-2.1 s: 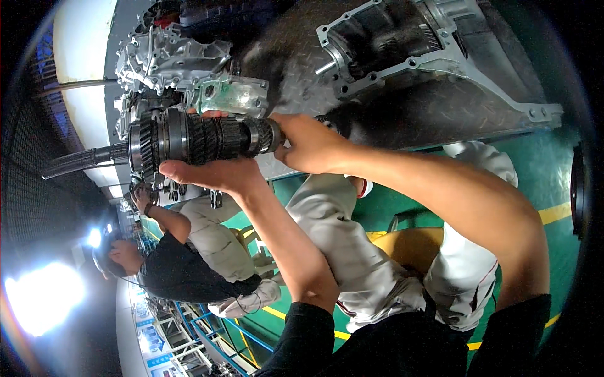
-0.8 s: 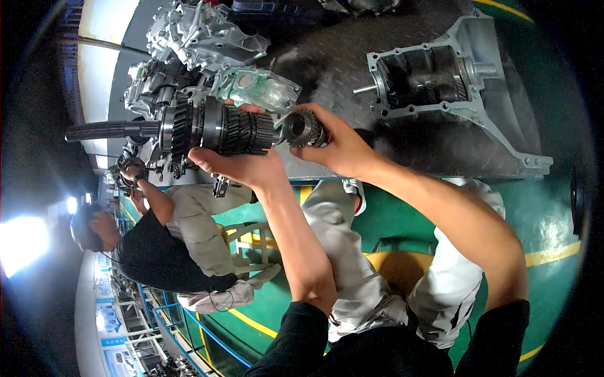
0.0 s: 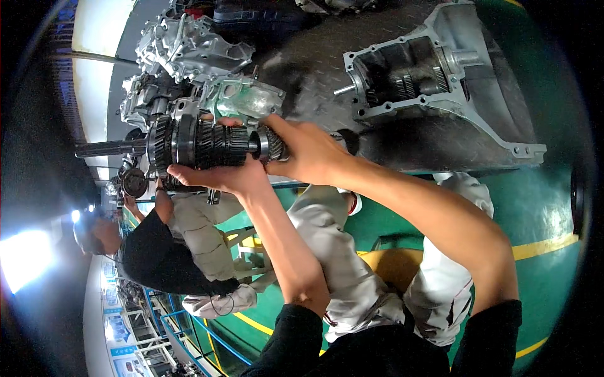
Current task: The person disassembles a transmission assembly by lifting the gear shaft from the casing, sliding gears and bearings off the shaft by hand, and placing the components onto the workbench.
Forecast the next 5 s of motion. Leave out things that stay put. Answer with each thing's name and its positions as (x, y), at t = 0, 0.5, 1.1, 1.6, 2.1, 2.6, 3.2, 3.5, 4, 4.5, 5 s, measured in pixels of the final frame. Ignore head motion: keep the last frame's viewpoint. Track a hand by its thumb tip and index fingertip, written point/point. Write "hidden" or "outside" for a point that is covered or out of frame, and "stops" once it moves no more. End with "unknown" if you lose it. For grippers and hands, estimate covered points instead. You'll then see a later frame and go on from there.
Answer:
long splined main shaft with gear stack: (186, 142) (200, 133) (202, 130) (212, 122) (225, 108) (233, 102) (248, 94) (249, 93) (236, 103) (238, 96) (236, 102)
small helical gear: (270, 143) (273, 142) (271, 136) (280, 132) (285, 128) (287, 124) (297, 124) (299, 124) (283, 134) (285, 128) (284, 133)
short input shaft with gear and bearing: (343, 142) (343, 142) (343, 142) (343, 142) (343, 142) (343, 142) (343, 142) (343, 142) (343, 142) (320, 149) (297, 147)
left hand: (163, 177)/(182, 121) (180, 170)/(206, 111) (180, 171)/(211, 105) (188, 161)/(210, 98) (216, 141)/(224, 92) (218, 132)/(232, 91) (236, 127)/(225, 89) (243, 122)/(233, 85) (237, 122)/(218, 95) (230, 127)/(224, 87) (230, 130)/(222, 91)
right hand: (267, 167)/(269, 129) (267, 169)/(269, 132) (269, 163)/(269, 125) (266, 162)/(265, 126) (273, 157)/(269, 122) (273, 150)/(268, 117) (287, 151)/(281, 110) (294, 153)/(283, 108) (325, 171)/(316, 119) (325, 163)/(325, 126) (305, 158)/(303, 108)

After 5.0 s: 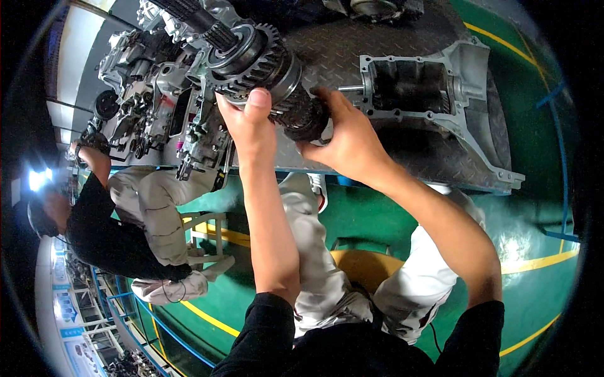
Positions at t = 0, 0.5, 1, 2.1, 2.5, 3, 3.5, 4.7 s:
long splined main shaft with gear stack: (257, 68) (254, 69) (259, 70) (262, 81) (266, 79) (268, 77) (283, 67) (267, 78)
left hand: (251, 93)/(238, 55) (256, 92)/(235, 56) (260, 92)/(242, 60) (260, 119)/(254, 61) (266, 117)/(257, 60) (267, 119)/(242, 69) (310, 108)/(270, 68) (250, 38)/(254, 33)
right hand: (304, 144)/(314, 94) (294, 138)/(303, 87) (291, 135)/(304, 87) (304, 144)/(296, 87) (303, 142)/(298, 80) (299, 136)/(297, 79) (304, 127)/(308, 69) (290, 132)/(297, 73)

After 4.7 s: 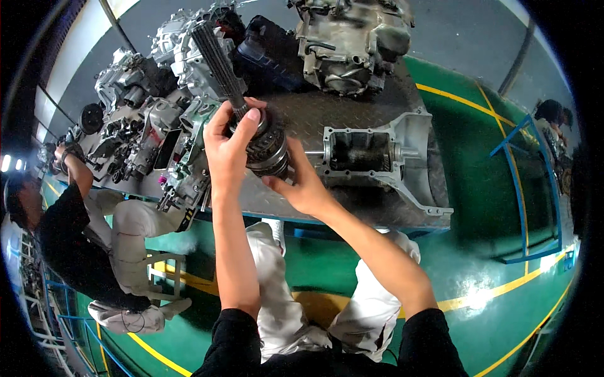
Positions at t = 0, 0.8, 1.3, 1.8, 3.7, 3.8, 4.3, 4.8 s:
long splined main shaft with gear stack: (259, 139) (244, 139) (198, 170) (246, 149) (344, 149) stops
small helical gear: hidden (261, 165) (237, 178) (293, 149) (378, 149) stops
short input shaft with gear and bearing: (281, 175) (266, 177) (252, 180) (314, 151) (396, 148) stops
left hand: (258, 112)/(259, 106) (234, 112)/(239, 108) (136, 146)/(158, 160) (194, 132)/(212, 136) (315, 140)/(320, 140) (314, 140)/(322, 138) (318, 142)/(319, 145) (315, 143)/(320, 147)
right hand: (266, 183)/(277, 138) (251, 186)/(270, 140) (242, 193)/(247, 156) (322, 170)/(318, 131) (395, 167)/(395, 138) (395, 169)/(395, 137) (397, 155)/(398, 134) (414, 142)/(426, 155)

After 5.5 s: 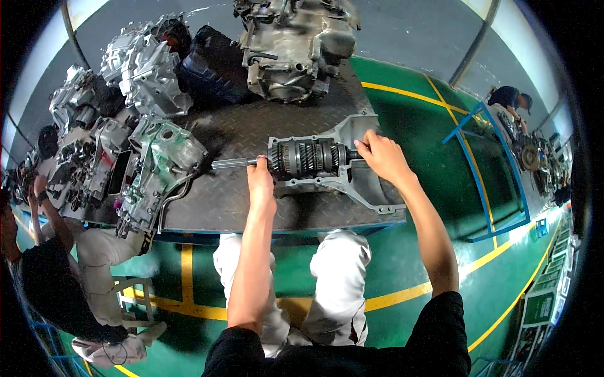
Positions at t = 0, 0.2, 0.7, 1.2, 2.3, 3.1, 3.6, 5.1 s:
left hand: (260, 156)/(263, 158) (261, 161)/(258, 166) (228, 147)/(226, 147) (239, 149)/(229, 162) (239, 171)/(234, 166) (235, 173)/(232, 162) (229, 169)/(230, 163) (249, 167)/(248, 160)
right hand: (359, 144)/(369, 147) (367, 153)/(376, 149) (377, 162)/(378, 150) (381, 161)/(380, 151) (374, 161)/(370, 153) (377, 162)/(380, 149) (375, 159)/(375, 153) (375, 152)/(378, 145)

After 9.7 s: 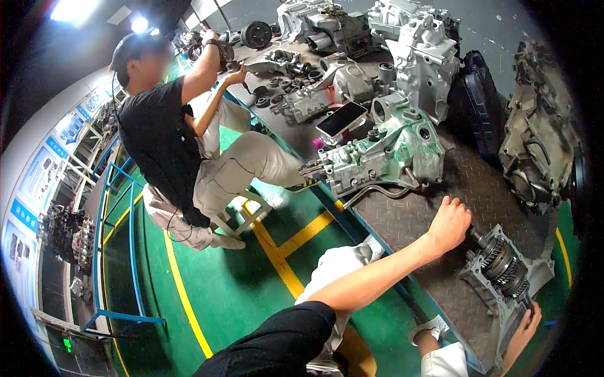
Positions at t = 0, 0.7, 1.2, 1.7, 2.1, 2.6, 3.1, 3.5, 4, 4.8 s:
left hand: (460, 227)/(461, 219) (459, 227)/(460, 219) (459, 227)/(460, 220) (460, 226)/(461, 219) (460, 227)/(461, 219) (461, 227)/(461, 219) (460, 227)/(461, 218) (460, 226)/(461, 219) (439, 185)/(462, 160) (309, 92)/(320, 97)

